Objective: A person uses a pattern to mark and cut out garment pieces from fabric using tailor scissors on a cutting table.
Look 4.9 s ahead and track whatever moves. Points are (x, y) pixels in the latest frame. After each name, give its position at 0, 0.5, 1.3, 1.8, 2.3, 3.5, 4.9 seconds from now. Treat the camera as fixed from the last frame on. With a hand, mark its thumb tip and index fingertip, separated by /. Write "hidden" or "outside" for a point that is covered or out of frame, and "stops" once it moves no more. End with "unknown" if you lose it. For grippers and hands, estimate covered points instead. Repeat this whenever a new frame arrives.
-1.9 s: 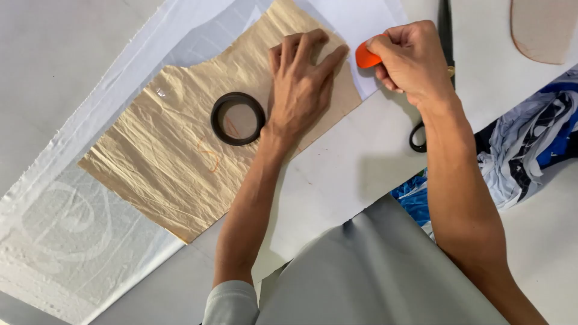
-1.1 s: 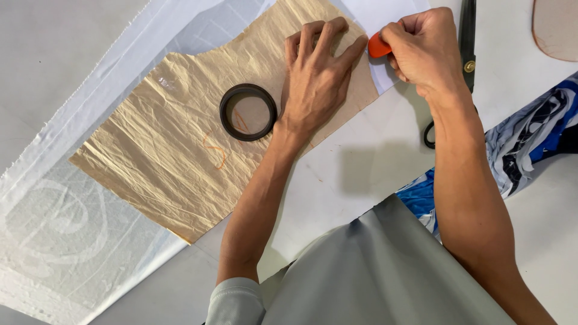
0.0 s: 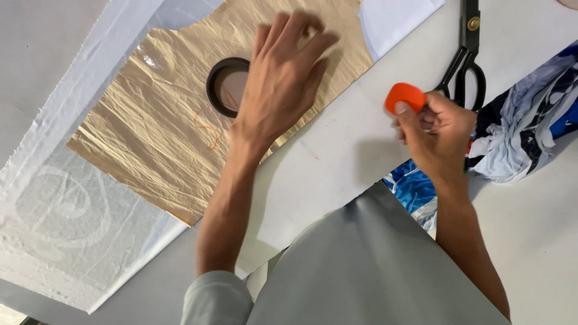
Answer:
orange tailor's chalk: (405, 99) (336, 117) (325, 116) (377, 140) (383, 134) hidden (398, 165)
large brown paper pattern: (206, 101) (206, 101) (206, 101) (206, 101) (215, 115) (189, 117) (189, 117)
small curved template: (569, 4) hidden hidden hidden hidden outside (365, 76)
left hand: (324, 54)/(332, 38) (306, 101)/(303, 108) (300, 101)/(299, 113) (300, 55)/(318, 62) (294, 16)/(292, 9) (217, 71)/(235, 69) (356, 112)/(378, 103)
right hand: (399, 104)/(398, 110) (338, 119)/(347, 134) (325, 112)/(338, 126) (378, 139)/(395, 161) (382, 132)/(399, 156) outside (364, 150)/(383, 125)

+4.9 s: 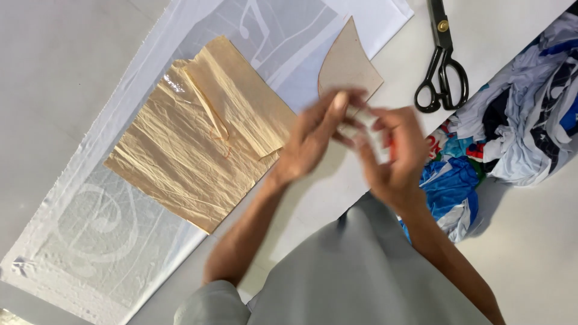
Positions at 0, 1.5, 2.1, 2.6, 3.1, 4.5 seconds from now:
orange tailor's chalk: (390, 144) (318, 181) stops
small curved template: (348, 68) (331, 80) stops
left hand: (343, 97)/(365, 93) (338, 167)/(332, 172) (338, 167)/(332, 173) (337, 167)/(331, 173) (337, 166)/(331, 172) (339, 171)/(334, 169)
right hand: (357, 134)/(372, 112) (322, 108)/(337, 71) (321, 110)/(336, 65) (322, 112)/(336, 58) stops

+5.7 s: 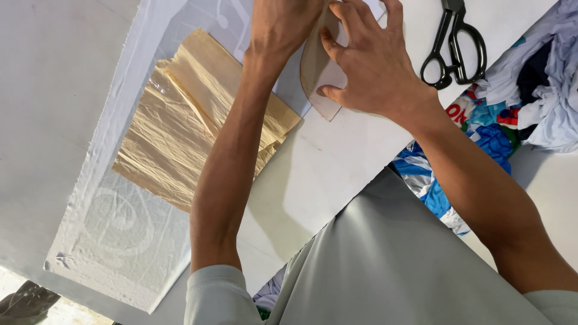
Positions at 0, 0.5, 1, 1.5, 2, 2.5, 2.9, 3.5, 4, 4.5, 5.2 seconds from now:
orange tailor's chalk: hidden hidden (303, 12) (294, 31) (288, 54) (286, 70) (288, 83) (298, 104) (308, 115) (328, 157) (346, 144)
small curved template: (324, 68) (324, 68) (324, 68) (324, 68) (324, 68) (324, 68) (324, 68) (324, 68) (324, 68) (352, 70) (354, 110)
left hand: outside/(293, 10) outside/(295, 7) (304, 3)/(300, 11) (295, 32)/(296, 34) (294, 51)/(295, 33) (292, 64)/(289, 49) (294, 77)/(284, 60) (303, 96)/(292, 84) (311, 109)/(303, 99) (328, 156)/(317, 149) (340, 146)/(329, 139)
right hand: (321, 89)/(327, 34) (320, 91)/(325, 35) (318, 89)/(323, 33) (317, 90)/(322, 33) (316, 90)/(322, 32) (318, 89)/(325, 32) (319, 87)/(329, 33) (319, 91)/(326, 30) (318, 89)/(327, 30) (348, 94)/(356, 40) (356, 151)/(352, 129)

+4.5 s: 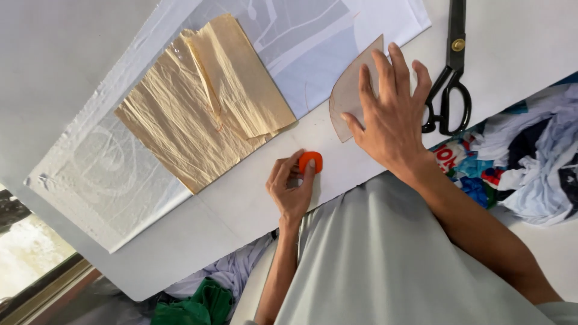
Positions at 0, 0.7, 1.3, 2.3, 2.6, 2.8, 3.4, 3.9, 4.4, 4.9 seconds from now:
orange tailor's chalk: (311, 162) (330, 155) (342, 142) outside stops
small curved template: (355, 92) (347, 128) (342, 127) outside outside stops
black tailor scissors: (455, 59) (455, 59) (455, 59) (455, 59) (455, 53) (481, 38) outside outside outside outside
left hand: (310, 161)/(302, 152) (322, 156)/(313, 147) (307, 160)/(298, 154) (276, 169)/(276, 173) (278, 168)/(279, 172) (282, 171)/(282, 176) (466, 46)/(421, 41) (471, 39)/(413, 32) (460, 35)/(408, 33) (456, 36)/(406, 32)
right hand: (344, 112)/(363, 68) (335, 165)/(338, 144) (335, 158)/(318, 131) outside (442, 117)/(431, 99) (472, 115)/(465, 88) outside outside outside outside

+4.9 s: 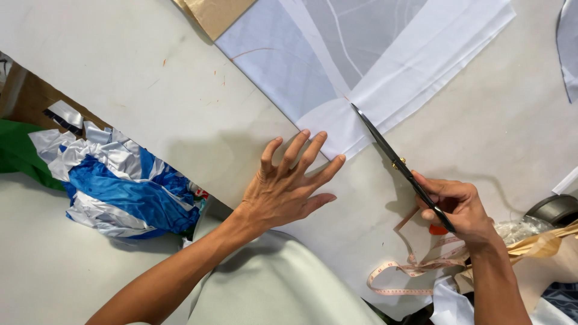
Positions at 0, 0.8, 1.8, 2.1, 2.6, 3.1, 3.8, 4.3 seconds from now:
black tailor scissors: (402, 168) (401, 152) (399, 136) (399, 130) (396, 123) (392, 114) (398, 99) (403, 88)
left hand: (334, 194)/(340, 158) (333, 193)/(341, 155) (331, 196)/(335, 153) (330, 194)/(333, 152) (329, 193)/(332, 151) (329, 193)/(331, 151) stops
right hand: (423, 216)/(416, 174) (428, 201)/(417, 156) (429, 185)/(416, 139) (427, 177)/(412, 130) (424, 168)/(408, 121) (422, 157)/(404, 110) (433, 137)/(408, 89) (443, 126)/(412, 76)

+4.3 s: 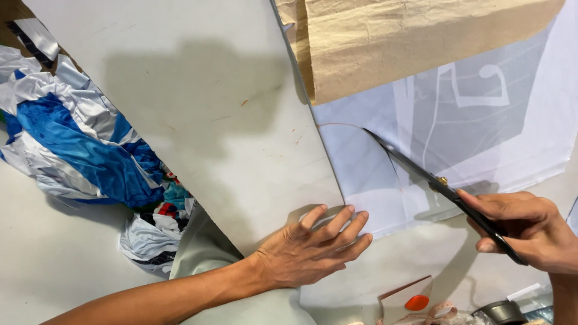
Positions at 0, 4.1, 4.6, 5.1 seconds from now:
black tailor scissors: (443, 189) hidden hidden (466, 122)
left hand: (345, 262)/(366, 233) (322, 243)/(350, 226) (325, 239)/(351, 225) (331, 243)/(351, 225)

